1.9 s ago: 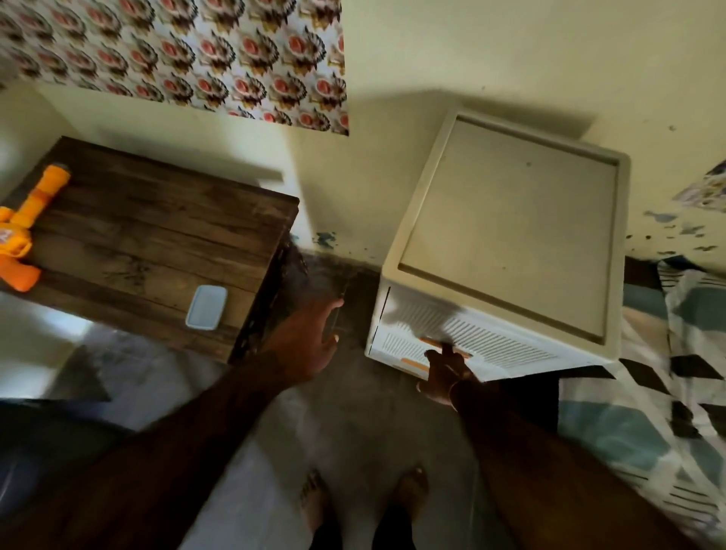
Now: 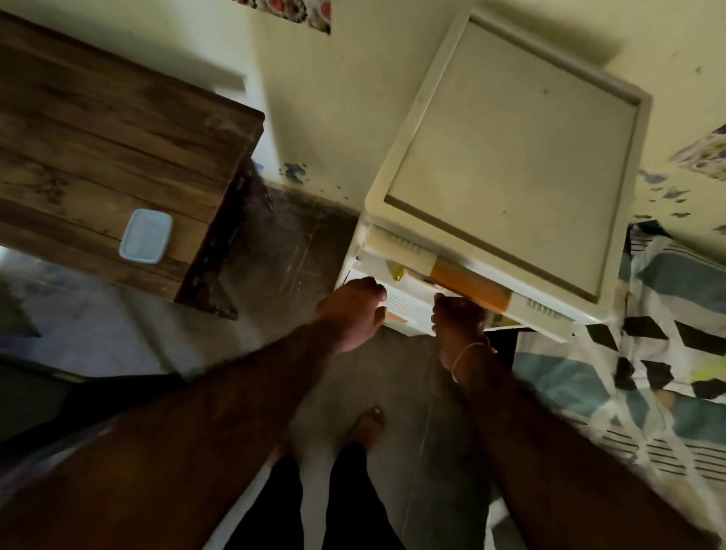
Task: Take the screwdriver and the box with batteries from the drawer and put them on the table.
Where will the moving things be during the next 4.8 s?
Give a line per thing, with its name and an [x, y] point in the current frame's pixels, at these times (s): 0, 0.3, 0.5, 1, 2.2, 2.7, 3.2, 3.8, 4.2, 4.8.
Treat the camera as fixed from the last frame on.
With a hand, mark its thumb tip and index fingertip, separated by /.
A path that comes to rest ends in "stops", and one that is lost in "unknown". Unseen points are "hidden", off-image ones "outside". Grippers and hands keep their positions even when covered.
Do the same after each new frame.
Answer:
yellow screwdriver: [398, 273] [393, 281] [389, 286] [381, 297] [476, 168] [469, 183] stops
cream plastic box with batteries: [422, 288] [419, 295] [417, 300] [411, 311] [534, 182] stops
white ribbed drawer door with orange handle: [467, 286] [467, 286] [467, 286] [467, 286] [467, 286] [469, 285] [460, 323] [438, 322] [445, 280] [456, 283]

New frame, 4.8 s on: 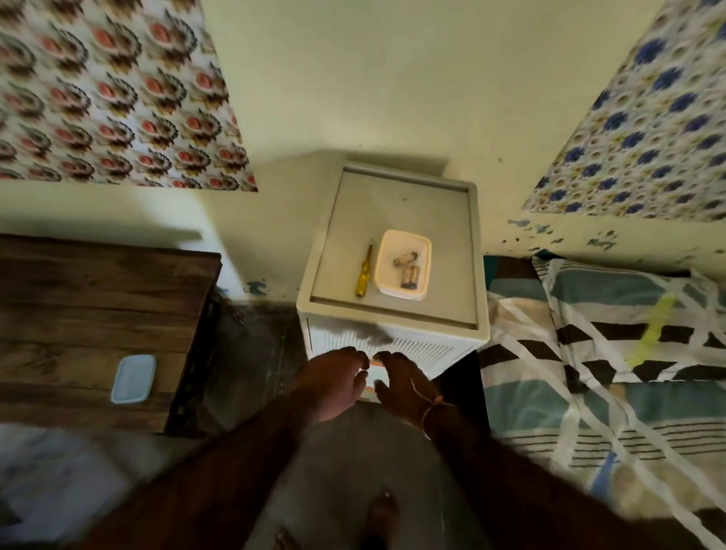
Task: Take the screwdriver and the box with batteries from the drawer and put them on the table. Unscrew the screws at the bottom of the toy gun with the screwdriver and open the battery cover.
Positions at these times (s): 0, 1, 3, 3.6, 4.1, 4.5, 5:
yellow screwdriver: [364, 273] [369, 259] [44, 360] [51, 369] [49, 377] stops
cream plastic box with batteries: [403, 264] [400, 261] [92, 372] [79, 369] stops
left hand: [367, 368]/[368, 360] [366, 278]/[356, 272] [32, 377]/[21, 382] [35, 383]/[26, 387] outside outside outside
right hand: [375, 380]/[376, 351] [410, 282]/[414, 287] [77, 381]/[101, 383] [66, 369]/[91, 368] outside/[18, 274] outside outside

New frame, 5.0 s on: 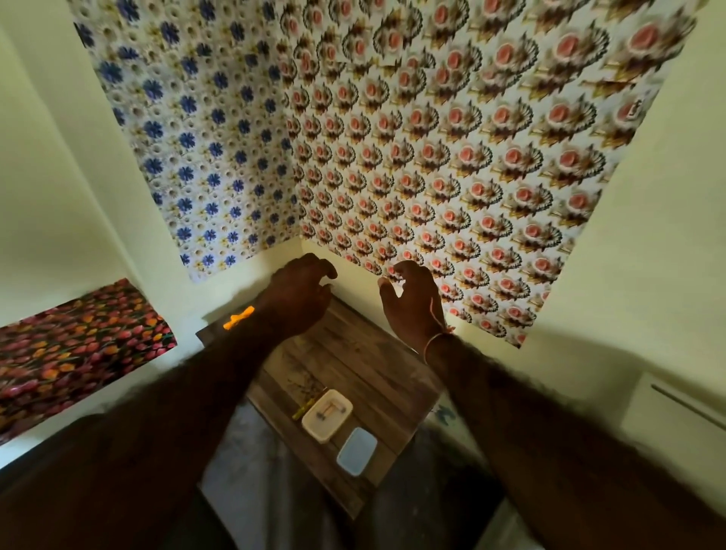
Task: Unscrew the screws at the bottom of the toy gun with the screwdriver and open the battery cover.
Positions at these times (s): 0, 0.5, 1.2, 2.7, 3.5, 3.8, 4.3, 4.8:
yellow screwdriver: [306, 406] [306, 406] [306, 406] [306, 406] [306, 406] [306, 406] [300, 393] [294, 380]
orange toy gun: [239, 318] [239, 318] [239, 318] [239, 318] [239, 318] [239, 318] [239, 318] [254, 329]
left hand: [329, 284]/[333, 273] [353, 241]/[354, 233] [327, 248]/[329, 243] [323, 333]/[329, 328] [266, 351]/[282, 341] [262, 361]/[270, 351] [234, 338]/[235, 334] [256, 344]/[254, 343]
right hand: [381, 280]/[394, 268] [376, 224]/[388, 223] [345, 234]/[356, 235] [331, 331]/[338, 330] [290, 365]/[304, 363] [281, 387]/[291, 382] unknown

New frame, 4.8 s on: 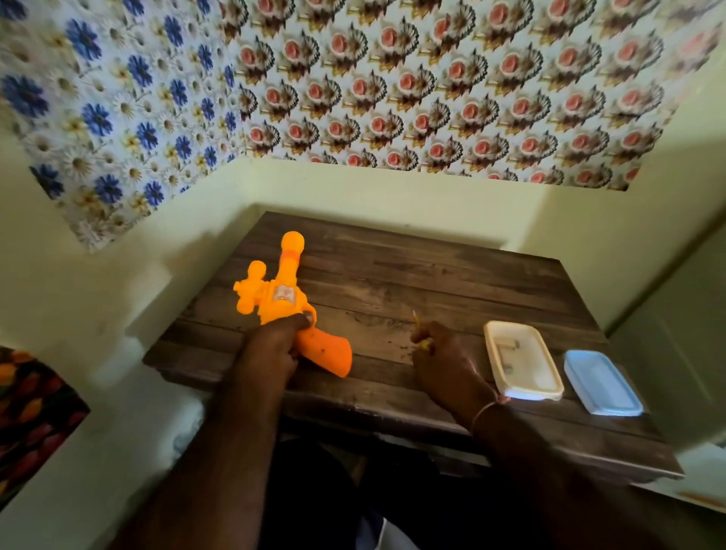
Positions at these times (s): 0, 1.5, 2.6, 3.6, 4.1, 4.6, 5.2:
yellow screwdriver: [423, 338] [410, 342] [403, 341] [388, 334] [388, 334] [385, 328] [380, 337]
orange toy gun: [285, 295] [324, 289] stops
left hand: [313, 315]/[297, 319] [353, 320]/[347, 305] stops
right hand: [418, 350]/[407, 339] [389, 333]/[389, 334] [384, 334]/[385, 332] [385, 324]/[385, 328] [384, 331]/[373, 319] [380, 328]/[365, 310] [374, 306]/[371, 305]

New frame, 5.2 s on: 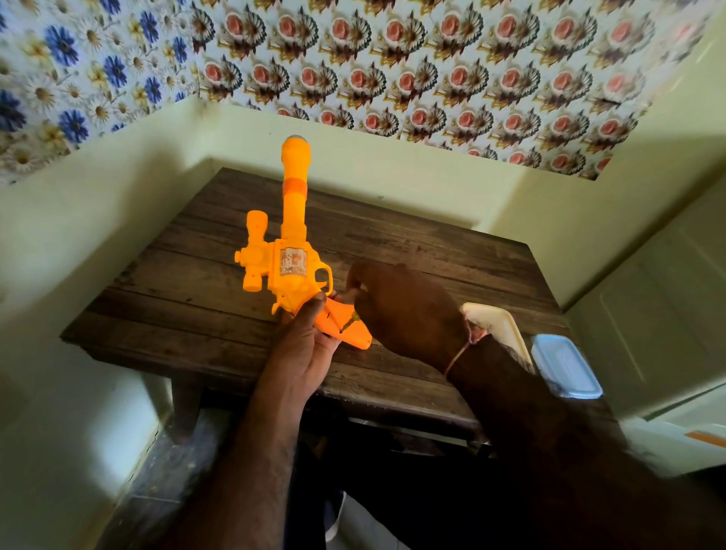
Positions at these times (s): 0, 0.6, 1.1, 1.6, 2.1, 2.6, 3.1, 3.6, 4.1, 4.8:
yellow screwdriver: [355, 318] [359, 315] [363, 307] [360, 307] [356, 301] [357, 311] stops
right hand: [353, 283]/[349, 282] [356, 283]/[355, 283] [356, 288]/[347, 269] [344, 288]/[343, 271] [344, 297]/[339, 285] [348, 275]/[356, 282] [355, 289]/[348, 272] [346, 298]/[343, 267] [351, 270]/[352, 263] [353, 276]/[349, 270]

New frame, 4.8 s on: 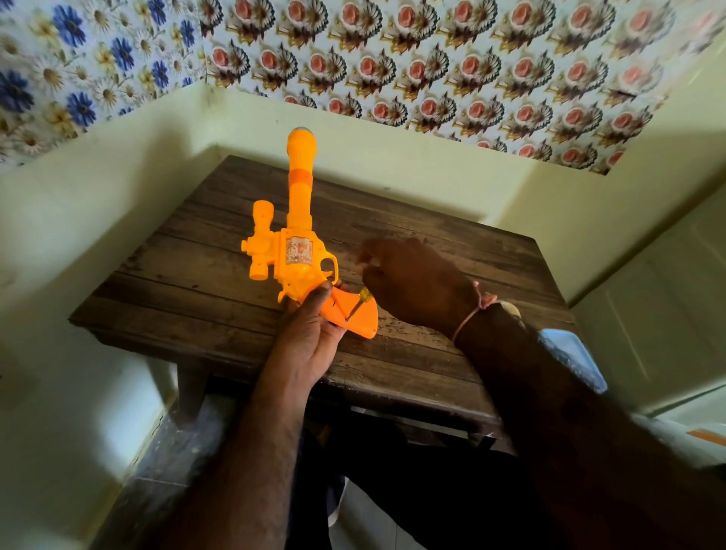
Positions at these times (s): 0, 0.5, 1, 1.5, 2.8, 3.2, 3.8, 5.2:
yellow screwdriver: [364, 296] [367, 286] [365, 295] [367, 291] [367, 293] [366, 289] [366, 293] [421, 303]
right hand: [360, 265]/[356, 260] [344, 285]/[343, 258] [351, 279]/[348, 257] [348, 279]/[354, 262] [343, 295]/[340, 267] [354, 288]/[350, 269] [360, 277]/[356, 265] [423, 305]/[426, 291]

